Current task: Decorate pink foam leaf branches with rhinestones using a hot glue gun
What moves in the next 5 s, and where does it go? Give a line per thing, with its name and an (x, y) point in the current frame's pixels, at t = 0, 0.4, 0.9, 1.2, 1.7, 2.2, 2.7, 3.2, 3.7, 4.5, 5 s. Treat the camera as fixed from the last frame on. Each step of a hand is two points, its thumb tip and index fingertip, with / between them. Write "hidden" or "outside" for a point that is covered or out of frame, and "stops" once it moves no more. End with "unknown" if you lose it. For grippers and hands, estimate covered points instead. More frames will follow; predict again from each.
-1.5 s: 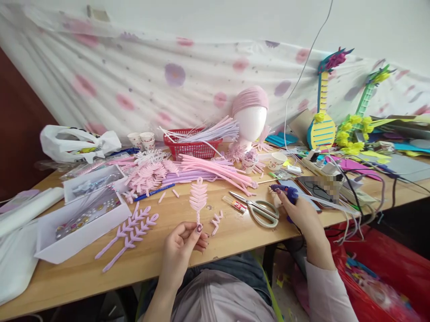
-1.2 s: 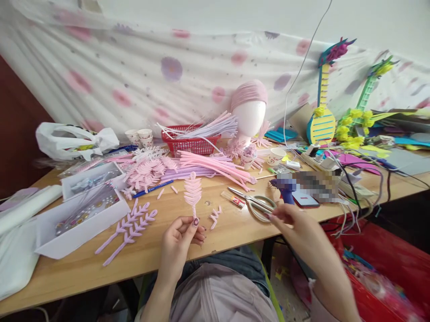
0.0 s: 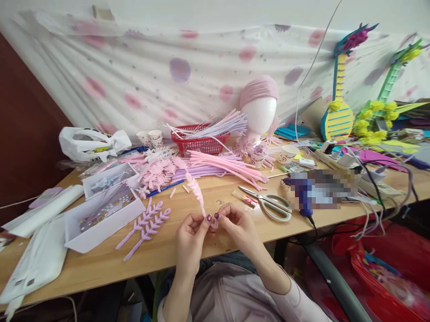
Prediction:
pink leaf branch: (196, 189) (185, 190) (186, 193) (187, 189) (194, 189) (196, 189) (206, 190) (210, 191) stops
small pink V-shaped piece: (214, 221) (213, 220) (213, 224) (213, 223) (216, 223) (216, 221) (215, 211) (211, 205) stops
right hand: (216, 213)/(221, 221) (221, 211)/(224, 218) (221, 216)/(221, 222) (223, 216)/(223, 222) (225, 213)/(225, 220) (224, 213)/(222, 220) (225, 203)/(224, 209) (219, 197)/(218, 203) (219, 196)/(220, 204) (220, 199)/(216, 201) (220, 200)/(218, 198)

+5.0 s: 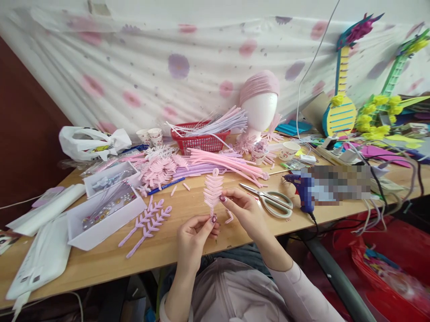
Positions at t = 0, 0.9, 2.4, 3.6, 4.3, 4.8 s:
pink leaf branch: (214, 189) (213, 189) (204, 187) (223, 188) stops
blue hot glue gun: (303, 187) (303, 187) (301, 184) (259, 223) (249, 223) (250, 224)
left hand: (216, 218)/(215, 220) (216, 218)/(215, 219) (213, 215)/(208, 212) (214, 214)/(210, 214) stops
right hand: (221, 197)/(219, 196) (219, 201)/(218, 205) (290, 186)/(298, 194) (245, 226)/(254, 234) (235, 227)/(252, 236) (235, 228)/(252, 236)

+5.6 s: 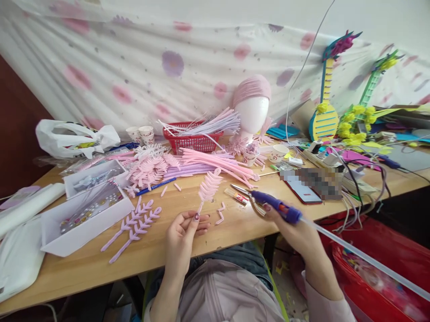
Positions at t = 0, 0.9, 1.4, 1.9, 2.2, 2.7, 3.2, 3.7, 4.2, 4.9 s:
pink leaf branch: (209, 187) (188, 182) (182, 185) (182, 184) (175, 186) (178, 189) (173, 192) (188, 184) (200, 185) (203, 189)
blue hot glue gun: (275, 206) (290, 189) stops
small pink V-shaped piece: (220, 218) (221, 219) (209, 214) (200, 219) (200, 217) (201, 221) (201, 221) (212, 209) (203, 203) (201, 203)
left hand: (202, 214)/(197, 216) (197, 213)/(192, 209) (197, 213)/(194, 213) (199, 213)/(195, 216) (197, 212)/(193, 215) (198, 214)/(193, 216) (196, 214)/(192, 214) (200, 213)/(200, 211) (205, 219)/(205, 216) (205, 221)/(207, 218)
right hand: (265, 205)/(266, 213) (226, 211)/(228, 217) (210, 214)/(210, 209) (207, 214)/(208, 213) (207, 212)/(210, 214) (208, 212)/(210, 220) (208, 217)/(213, 222) (221, 205)/(222, 211) (211, 199)/(214, 204) (208, 199)/(212, 205)

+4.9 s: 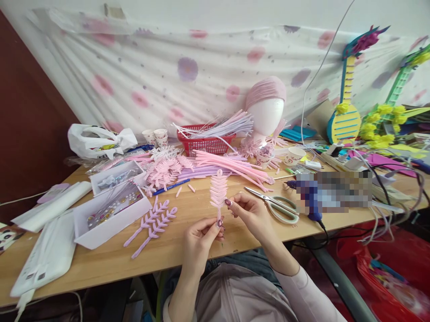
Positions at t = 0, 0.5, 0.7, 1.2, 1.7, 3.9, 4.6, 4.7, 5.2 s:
blue hot glue gun: (309, 194) (309, 194) (309, 194) (309, 194) (309, 194) (308, 192) (299, 205) (289, 209) (267, 232)
right hand: (226, 201)/(228, 207) (227, 202)/(229, 207) (230, 202)/(230, 205) (228, 205)/(228, 206) (228, 205)/(228, 207) (303, 200)/(314, 206) (284, 204)/(283, 210) (276, 212)/(276, 216) (256, 245)/(253, 241)

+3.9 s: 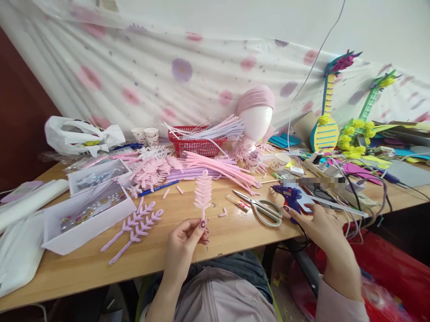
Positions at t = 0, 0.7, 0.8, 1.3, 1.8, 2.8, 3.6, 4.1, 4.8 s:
pink leaf branch: (203, 191) (204, 192) (204, 191) (205, 193) (205, 191) (205, 193) (206, 192) (201, 192) (190, 188)
blue hot glue gun: (290, 196) (281, 209) (271, 213) (247, 236) (241, 235) (239, 234) (292, 193) (292, 197) (292, 197)
small pink V-shaped piece: (223, 213) (223, 213) (223, 213) (223, 213) (223, 213) (223, 213) (223, 213) (224, 215) (203, 223)
left hand: (207, 223)/(206, 224) (208, 223)/(206, 225) (208, 225)/(207, 225) (209, 224)/(207, 226) (210, 223)/(208, 226) (209, 224)/(209, 226) (210, 224)/(208, 227) (208, 223)/(205, 226) (200, 217)/(199, 221)
right hand: (286, 204)/(295, 209) (268, 207)/(267, 213) (260, 215)/(260, 219) (238, 248)/(236, 244) (229, 240)/(242, 245) (228, 241)/(242, 245) (282, 193)/(288, 207) (225, 214)/(221, 213) (206, 217)/(203, 225)

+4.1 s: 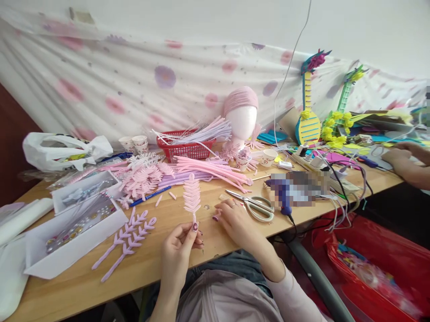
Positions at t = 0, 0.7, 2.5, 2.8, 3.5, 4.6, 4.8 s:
pink leaf branch: (191, 195) (180, 193) (174, 197) (175, 196) (178, 196) (189, 194) (194, 194)
small pink V-shaped piece: (217, 216) (194, 226) (196, 226) (197, 226) (201, 227) (200, 218) (193, 213)
left hand: (201, 225)/(199, 229) (193, 220)/(192, 225) (193, 219)/(190, 228) (193, 220)/(192, 226) (197, 221)/(194, 228) stops
right hand: (219, 214)/(215, 214) (198, 220)/(197, 228) unknown

